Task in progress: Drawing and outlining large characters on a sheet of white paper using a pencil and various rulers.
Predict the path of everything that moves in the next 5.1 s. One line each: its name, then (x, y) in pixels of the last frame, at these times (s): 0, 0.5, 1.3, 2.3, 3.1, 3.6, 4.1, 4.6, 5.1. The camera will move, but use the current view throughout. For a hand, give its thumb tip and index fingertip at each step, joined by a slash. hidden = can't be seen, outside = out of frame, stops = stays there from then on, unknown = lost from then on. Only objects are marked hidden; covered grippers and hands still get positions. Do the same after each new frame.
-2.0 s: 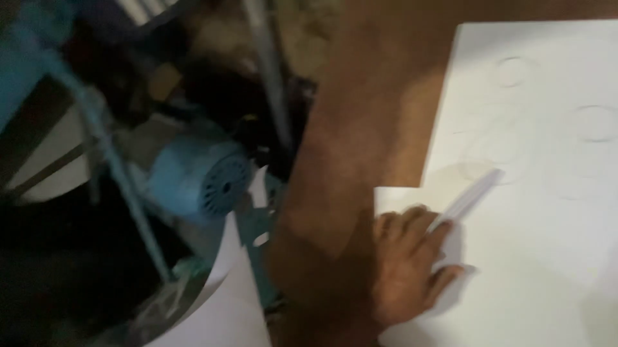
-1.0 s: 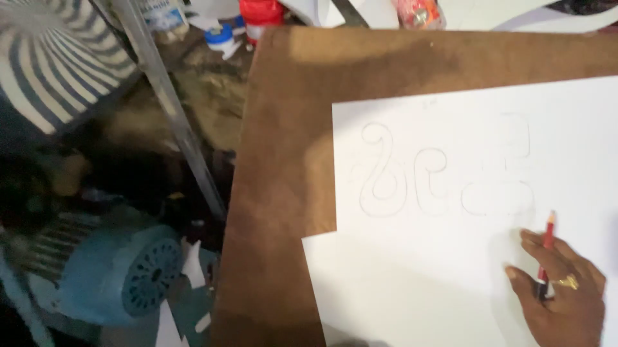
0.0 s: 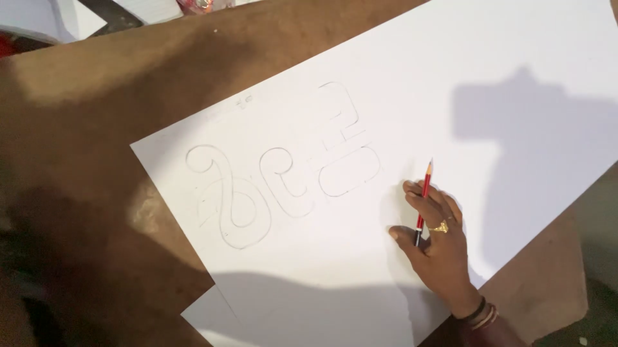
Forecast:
red pencil with black end: (423, 203) (416, 206) (422, 211) (409, 225) (411, 187) (361, 195) stops
large white paper with sketched characters: (396, 145) (396, 145) (396, 145) (389, 179) (356, 194) (348, 192) stops
small white eraser: hidden (174, 185) hidden (279, 245) hidden hidden hidden hidden hidden
left hand: (131, 128)/(134, 123) (170, 187)/(175, 177) (338, 223)/(347, 207) (279, 250)/(275, 240) (238, 184)/(234, 181) (212, 149)/(203, 144) (211, 153)/(218, 136) (211, 154)/(216, 141) (213, 154)/(211, 140)
right hand: (390, 231)/(406, 197) (385, 236)/(402, 201) (390, 239)/(406, 206) (387, 266)/(394, 222) (406, 194)/(390, 178) (357, 198)/(352, 192) (353, 201)/(351, 198) (356, 196)/(353, 191) (355, 201)/(351, 196)

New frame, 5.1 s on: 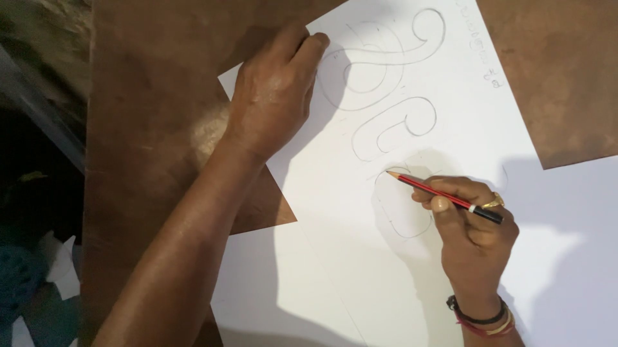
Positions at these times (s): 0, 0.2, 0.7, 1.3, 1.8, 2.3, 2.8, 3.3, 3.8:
red pencil with black end: (445, 196) (441, 202) (439, 203) (436, 208) (436, 216) (436, 207) (433, 209) (433, 216) (436, 223)
left hand: (311, 63)/(320, 43) (310, 62)/(313, 46) (313, 61)/(313, 52) (317, 57)/(320, 45) (313, 57)/(325, 37) (310, 57)/(322, 40) (311, 58)/(326, 35) (311, 55)/(329, 28) (312, 56)/(329, 35)
right hand: (439, 196)/(435, 188) (435, 200)/(432, 191) (431, 201)/(429, 193) (428, 209)/(427, 197) (428, 216)/(427, 202) (428, 205)/(427, 196) (427, 209)/(425, 197) (425, 215)/(423, 203) (427, 222)/(426, 209)

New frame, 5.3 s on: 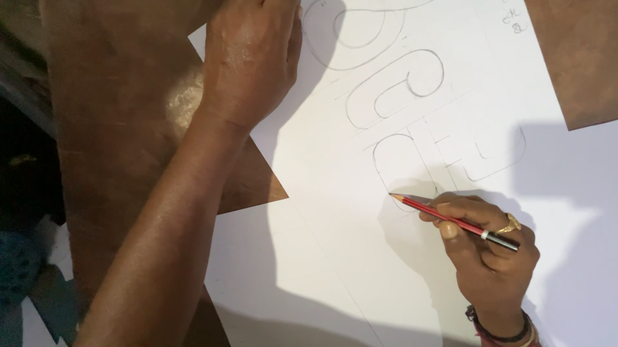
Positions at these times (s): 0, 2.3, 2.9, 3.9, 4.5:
red pencil with black end: (454, 221) hidden hidden (506, 240) (521, 253)
large white paper with sketched characters: (425, 164) (493, 189) (533, 161) (510, 155) (491, 181)
left hand: (289, 12)/(291, 6) (283, 25)/(281, 7) (277, 226)/(277, 211) (301, 260)/(306, 240) (481, 206)/(496, 199)

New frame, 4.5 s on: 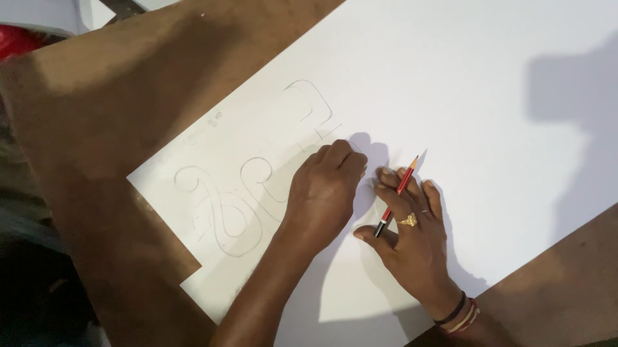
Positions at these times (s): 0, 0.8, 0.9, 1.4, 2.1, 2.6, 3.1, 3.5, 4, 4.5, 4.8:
red pencil with black end: (397, 197) (398, 201) (404, 197) (429, 187) (398, 168) (397, 168) (396, 169) (405, 168) (412, 172) (417, 179) (421, 183)
small white eraser: hidden (306, 187) (284, 200) (271, 208) (271, 207) stops
left hand: (352, 176)/(357, 168) (310, 199)/(313, 190) (286, 205)/(286, 195) (273, 214)/(269, 201) (271, 211)/(271, 198) (274, 211)/(273, 198) stops
right hand: (356, 230)/(379, 188) (358, 236)/(381, 195) (357, 231)/(380, 192) (427, 194)/(417, 175) (391, 168)/(390, 159) (389, 166)/(389, 159) (388, 168)/(387, 162) (397, 167)/(397, 161) (404, 171)/(405, 167) (412, 177)/(411, 171) (413, 182)/(412, 179)

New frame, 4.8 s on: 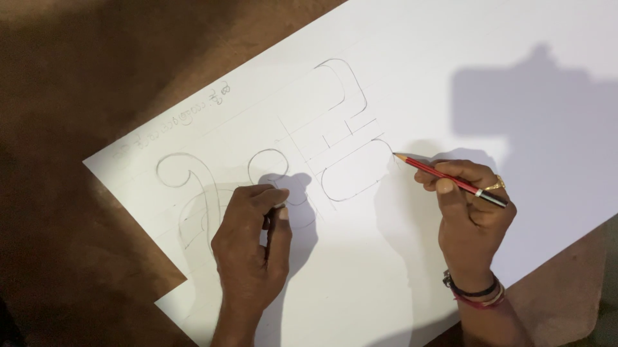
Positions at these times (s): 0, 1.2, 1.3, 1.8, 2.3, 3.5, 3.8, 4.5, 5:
red pencil with black end: (450, 179) (447, 188) (446, 189) (444, 198) (437, 204) (445, 197) (448, 190) (412, 224) (443, 219)
small white eraser: (281, 204) (280, 206) (279, 207) (281, 207) (280, 206) (280, 208) (280, 208) (280, 207) (268, 190)
left hand: (280, 211)/(283, 194) (281, 210)/(282, 194) (280, 209)/(282, 194) (280, 209)/(282, 194) (280, 210)/(281, 195) (279, 209)/(282, 196) (280, 209)/(282, 196) (278, 211)/(280, 195) (269, 198)/(271, 182)
right hand: (442, 177)/(438, 174) (441, 188)/(438, 179) (441, 189)/(437, 179) (435, 197)/(434, 188) (427, 202)/(426, 192) (436, 196)/(436, 186) (438, 189)/(438, 180) (410, 220)/(409, 210) (447, 222)/(437, 207)

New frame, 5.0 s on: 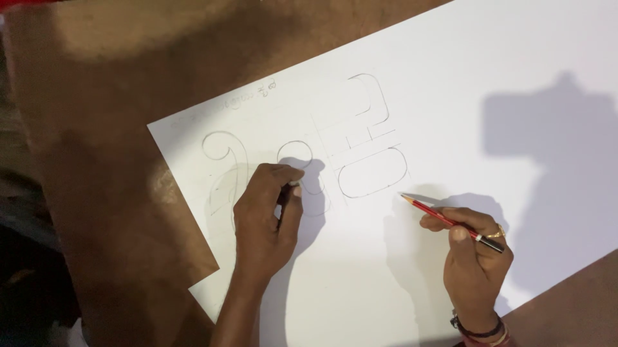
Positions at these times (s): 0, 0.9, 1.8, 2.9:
red pencil with black end: (452, 223) (396, 222) (400, 223) (429, 207)
small white eraser: (295, 182) (291, 191) (293, 192) (295, 195)
right hand: (456, 225)/(446, 211) (391, 224)/(390, 214) (394, 223)/(394, 214) (414, 219)/(409, 203)

